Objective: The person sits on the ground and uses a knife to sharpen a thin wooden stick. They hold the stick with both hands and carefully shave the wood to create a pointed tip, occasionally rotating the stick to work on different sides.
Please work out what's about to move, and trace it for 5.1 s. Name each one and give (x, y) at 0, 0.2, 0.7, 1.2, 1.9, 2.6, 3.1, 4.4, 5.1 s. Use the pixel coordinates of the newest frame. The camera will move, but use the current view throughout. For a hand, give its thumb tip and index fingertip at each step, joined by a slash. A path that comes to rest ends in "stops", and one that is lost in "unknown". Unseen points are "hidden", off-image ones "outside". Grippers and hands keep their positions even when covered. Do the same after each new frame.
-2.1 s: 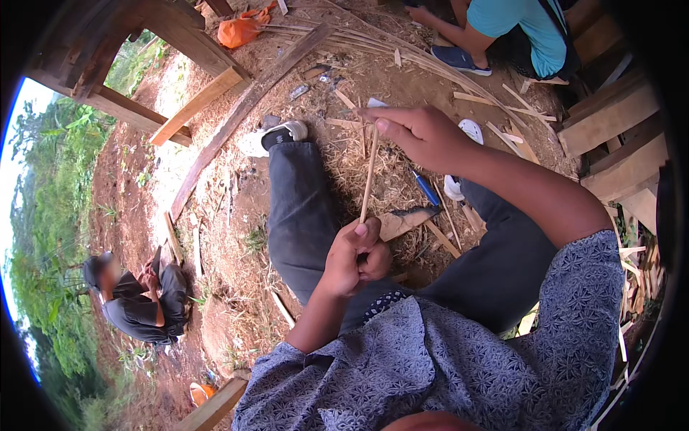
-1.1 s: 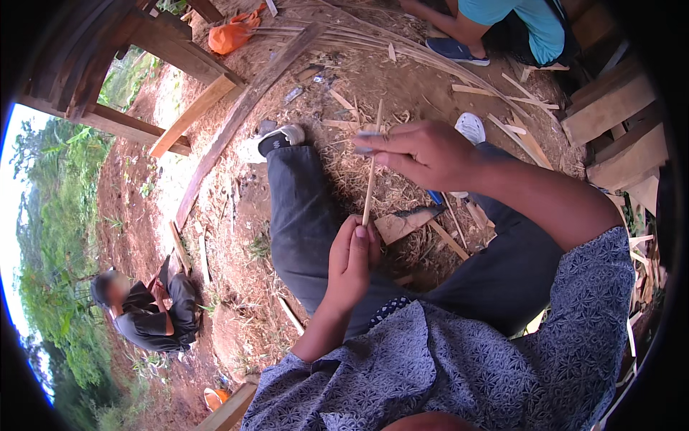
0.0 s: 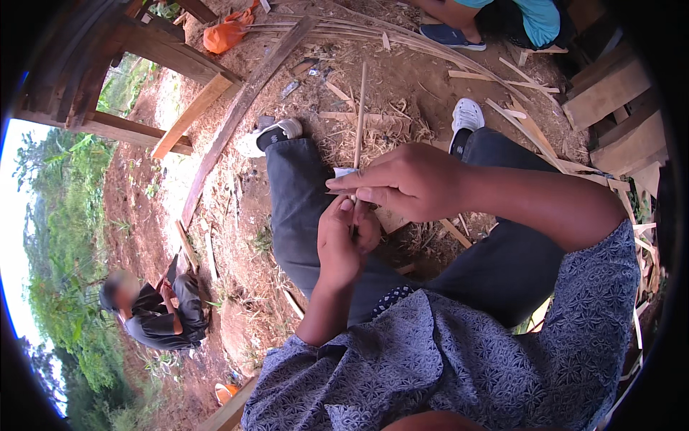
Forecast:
thin wooden stick: (358, 145) (367, 154) (369, 161) (359, 160) (378, 161) (381, 170) (399, 201) (380, 150) (392, 166)
folded reddish sandpaper: (347, 181) (362, 128) (369, 77) (349, 128) (426, 28) (412, 37) (413, 46) (394, 97) (399, 122)
left hand: (344, 197)/(358, 216) (354, 201)/(368, 220) (350, 198)/(360, 225) (346, 205)/(354, 234) (361, 215)/(369, 236) (367, 251)/(378, 263) (387, 238)/(393, 206) (344, 185)/(361, 178) (388, 191)/(388, 193)
right hand: (369, 143)/(346, 133) (378, 148)/(354, 138) (368, 176)/(345, 165) (370, 148)/(351, 138) (420, 44)/(416, 23) (399, 64)/(366, 9) (393, 82)/(355, 18) (398, 118)/(362, 87) (405, 144)/(387, 128)

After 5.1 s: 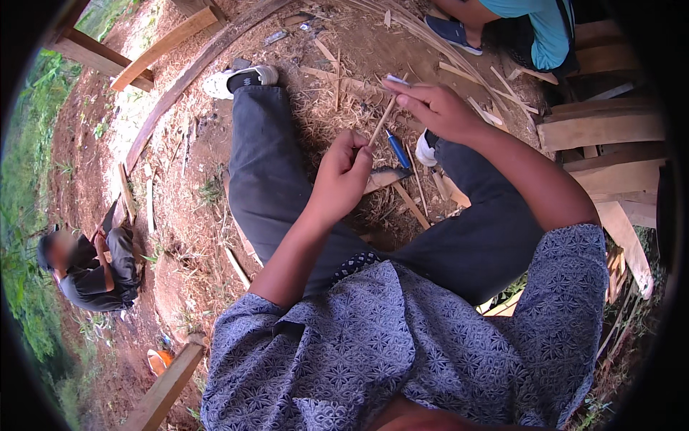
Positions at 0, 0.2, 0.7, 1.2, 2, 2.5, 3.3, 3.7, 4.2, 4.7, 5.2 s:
thin wooden stick: (380, 125) (389, 104) (392, 109) (402, 112) (405, 107) (389, 98) (384, 123) (387, 119) (391, 121) (386, 119) (384, 111)
folded reddish sandpaper: (396, 85) (379, 119) (391, 99) (419, 68) (402, 68) (376, 117) (376, 99) (396, 59) (405, 50) (391, 65) (367, 124)
left hand: (371, 149)/(371, 151) (373, 147)/(372, 151) (381, 143)/(382, 152) (388, 144)/(386, 148) (396, 146)/(401, 141) (381, 135)/(393, 143) (379, 146)/(393, 150) (377, 146)/(389, 158) (377, 151)/(384, 164) (375, 151)/(377, 163) (374, 149)/(375, 163)
right hand: (398, 107)/(381, 88) (389, 135)/(369, 113) (401, 105)/(387, 94) (416, 89)/(405, 77) (412, 83)/(392, 67) (387, 137)/(364, 119) (387, 116)/(366, 101) (399, 87)/(378, 67) (417, 66)/(402, 45) (397, 91)/(379, 77) (385, 119)/(368, 108)

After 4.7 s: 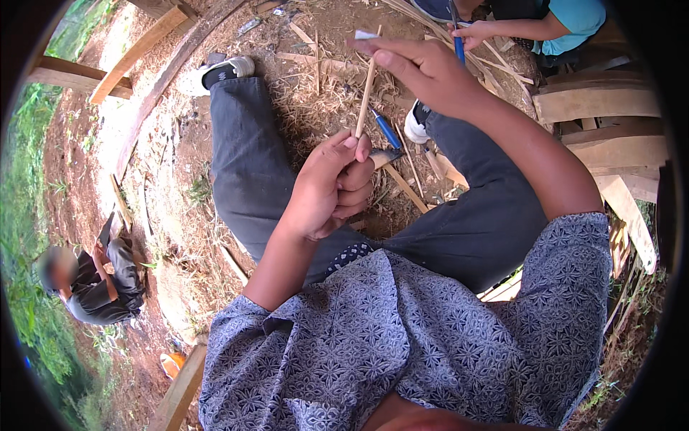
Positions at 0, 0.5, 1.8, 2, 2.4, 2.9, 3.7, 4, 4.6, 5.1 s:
thin wooden stick: (364, 106) (362, 96) (357, 164) (356, 169) (355, 174) (352, 167) (353, 173) (351, 174) (349, 167) (349, 176)
folded reddish sandpaper: (367, 43) (345, 111) (377, 118) (372, 151) (368, 153) (364, 176) (359, 157) (357, 155) (354, 154) (349, 158)
left hand: (355, 143)/(358, 155) (353, 139)/(356, 156) (349, 185)/(341, 189) (350, 190)/(342, 195) (349, 191)/(346, 197) (348, 186)/(350, 194) (349, 186)/(353, 194) (347, 189)/(350, 194) (341, 179)/(337, 176) (332, 187)/(335, 183)
right hand: (375, 72)/(354, 58) (365, 104)/(345, 93) (380, 123)/(372, 114) (372, 160)/(366, 153) (369, 164)/(360, 155) (365, 180)/(360, 177) (365, 162)/(358, 157) (364, 161)/(354, 157) (358, 154)/(352, 153) (354, 161)/(347, 156)

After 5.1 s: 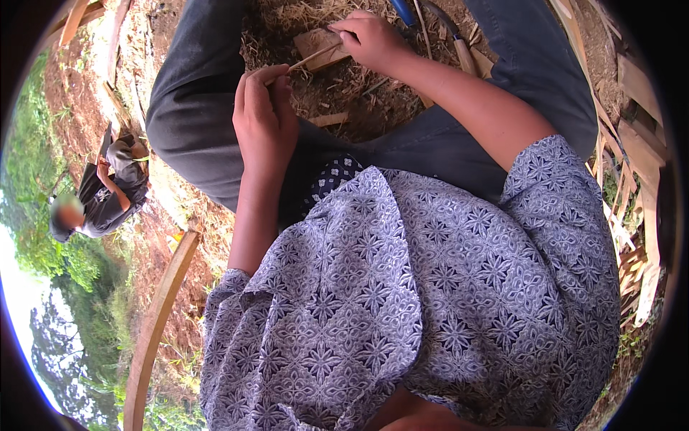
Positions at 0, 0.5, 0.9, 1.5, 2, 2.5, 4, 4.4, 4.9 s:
thin wooden stick: (308, 59) (304, 60) (310, 56) (298, 64) (308, 58) (291, 58) (298, 60) (279, 60) (283, 57)
folded reddish sandpaper: (337, 30) (328, 40) (337, 42) (314, 55) (337, 54) (310, 53) (326, 57) (285, 63) (329, 43)
left hand: (279, 76)/(284, 70) (286, 69)/(296, 66) (282, 65)/(301, 76) (284, 68)/(300, 82) (276, 72)/(299, 80) (253, 71)/(283, 76) (252, 72)/(280, 76) (248, 69)/(279, 75) (250, 59)/(275, 66)
right hand: (344, 33)/(335, 27) (338, 45)/(328, 38) (341, 46)/(332, 41) (325, 61)/(310, 53) (330, 57)/(319, 47) (316, 59)/(303, 51) (322, 62)/(313, 58) (300, 64)/(289, 59) (329, 49)/(322, 45)

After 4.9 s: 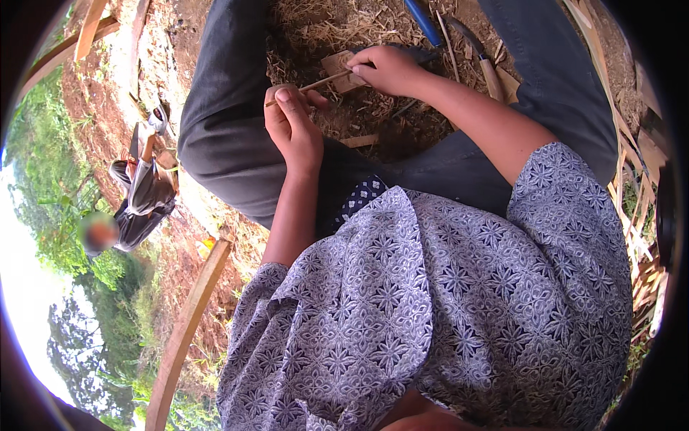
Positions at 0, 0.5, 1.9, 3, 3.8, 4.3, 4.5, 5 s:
thin wooden stick: (311, 86) (333, 86) (321, 89) (309, 95) (306, 94) (318, 91) (321, 85) (311, 85)
folded reddish sandpaper: (353, 62) (364, 56) (349, 73) (330, 70) (328, 68) (346, 65) (359, 60) (343, 65)
left hand: (279, 90)/(304, 95) (333, 86)/(327, 87) (327, 86)/(321, 88) (325, 85)/(315, 95) (324, 85)/(315, 96) (323, 82)/(314, 93) (320, 83)/(312, 95) (316, 81)/(309, 89)
right hand: (354, 69)/(347, 65) (369, 57)/(362, 50) (351, 75)/(347, 71) (354, 75)/(332, 69) (352, 73)/(331, 68) (357, 69)/(339, 64) (357, 73)/(341, 65) (355, 74)/(338, 70)

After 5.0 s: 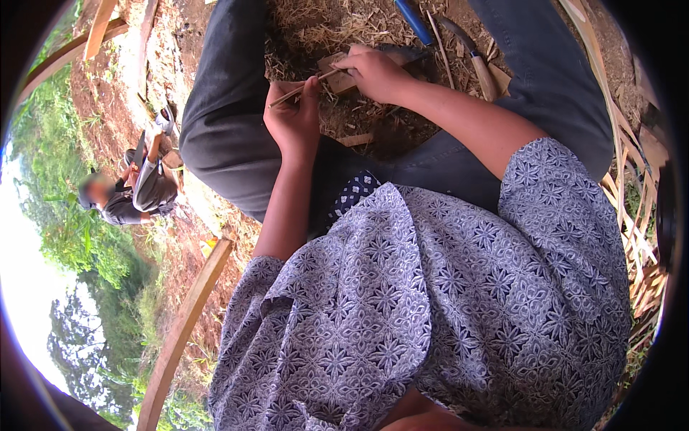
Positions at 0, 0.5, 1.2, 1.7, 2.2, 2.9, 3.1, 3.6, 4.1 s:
thin wooden stick: (308, 84) (306, 109) (307, 128) (314, 120) (302, 173) (305, 218) (311, 228) (312, 200) (324, 195)
folded reddish sandpaper: (341, 66) outside outside outside outside (263, 28) (260, 50) outside outside
left hand: (313, 80)/(306, 88) (285, 67)/(308, 54) (277, 90)/(327, 64) (311, 102)/(327, 69) (299, 101)/(286, 33) (287, 121)/(282, 26) (290, 122)/(285, 24) (290, 111)/(294, 18) (321, 131)/(296, 30)
right hand: (353, 75)/(336, 71) outside outside outside (328, 5)/outside (296, 49)/(224, 19) (307, 65)/(235, 43) (301, 35)/(234, 19) outside

